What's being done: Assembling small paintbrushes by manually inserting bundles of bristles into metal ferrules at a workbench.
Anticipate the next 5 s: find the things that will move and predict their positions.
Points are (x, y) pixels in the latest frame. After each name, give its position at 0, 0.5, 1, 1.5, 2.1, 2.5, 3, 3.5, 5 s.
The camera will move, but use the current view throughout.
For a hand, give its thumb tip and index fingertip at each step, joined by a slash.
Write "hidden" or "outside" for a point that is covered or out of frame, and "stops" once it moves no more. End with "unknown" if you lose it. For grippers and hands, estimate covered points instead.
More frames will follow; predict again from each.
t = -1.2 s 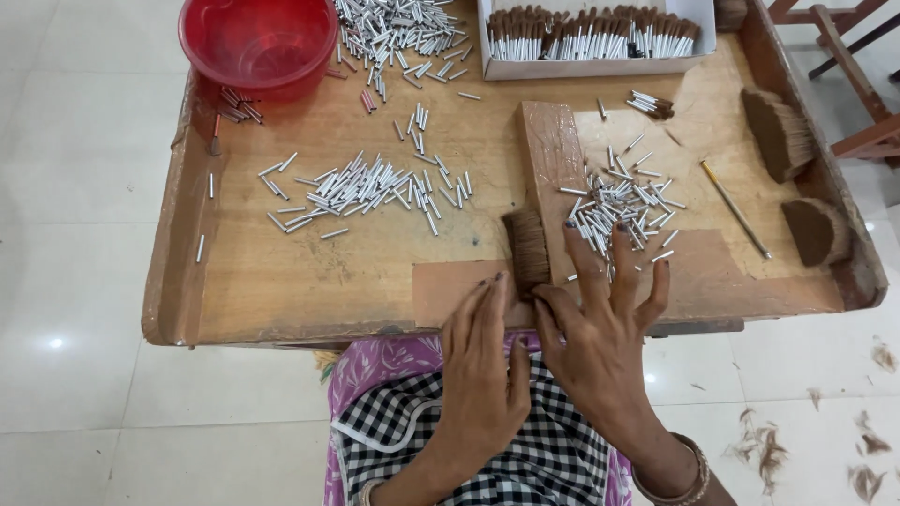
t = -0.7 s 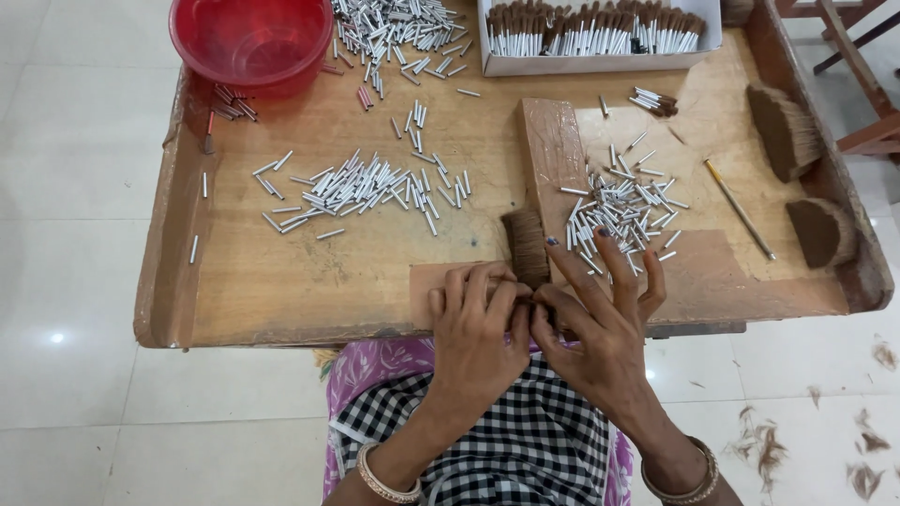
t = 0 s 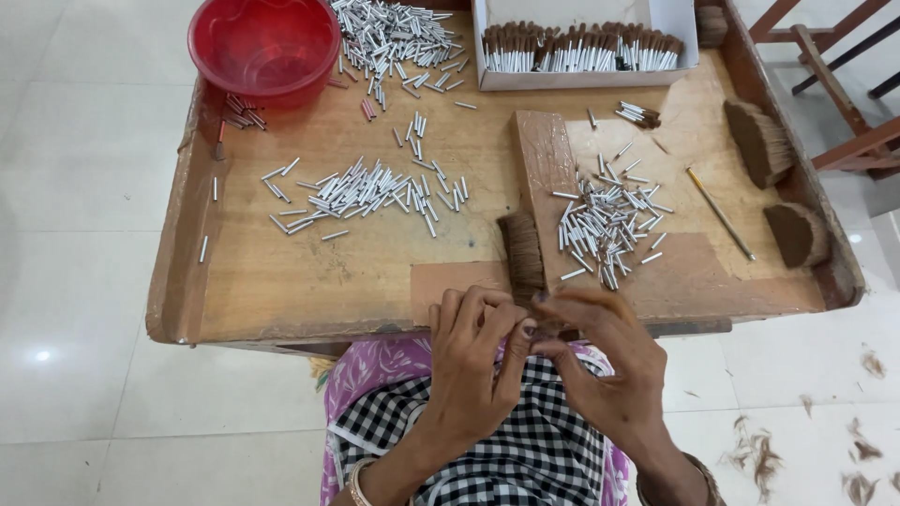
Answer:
small tuft of brown bristles: (546, 330) (510, 339) (500, 332) (511, 333) (492, 319) (494, 325) (518, 337) (548, 346) hidden
silver metal ferrule: hidden hidden (388, 269) (497, 331) (482, 317) (481, 323) (507, 335) (535, 341) hidden
left hand: (526, 328)/(523, 319) (498, 341)/(494, 334) (375, 277)/(374, 269) (484, 331)/(482, 329) (476, 317)/(468, 319) (460, 316)/(459, 316) (488, 324)/(489, 329) (516, 335)/(518, 340) (523, 274)/(521, 257)
right hand: (545, 339)/(545, 309) (531, 332)/(517, 324) (498, 316)/(488, 314) (525, 323)/(519, 319) (505, 329)/(495, 314) (510, 329)/(490, 298) (534, 331)/(527, 327) (570, 339)/(559, 332) (537, 272)/(539, 259)

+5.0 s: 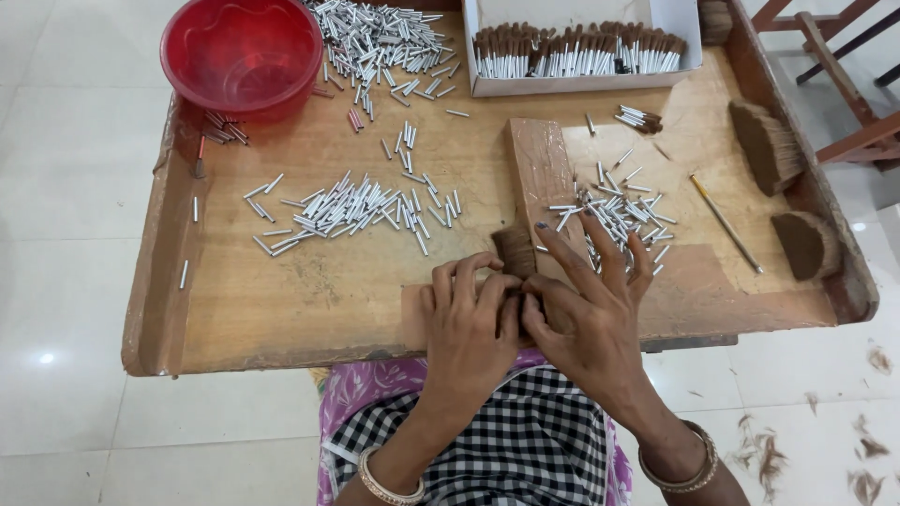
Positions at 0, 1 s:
small tuft of brown bristles: (522, 288) (519, 355)
left hand: (514, 302)/(511, 283) (515, 353)/(508, 347)
right hand: (528, 301)/(530, 287) (550, 361)/(536, 353)

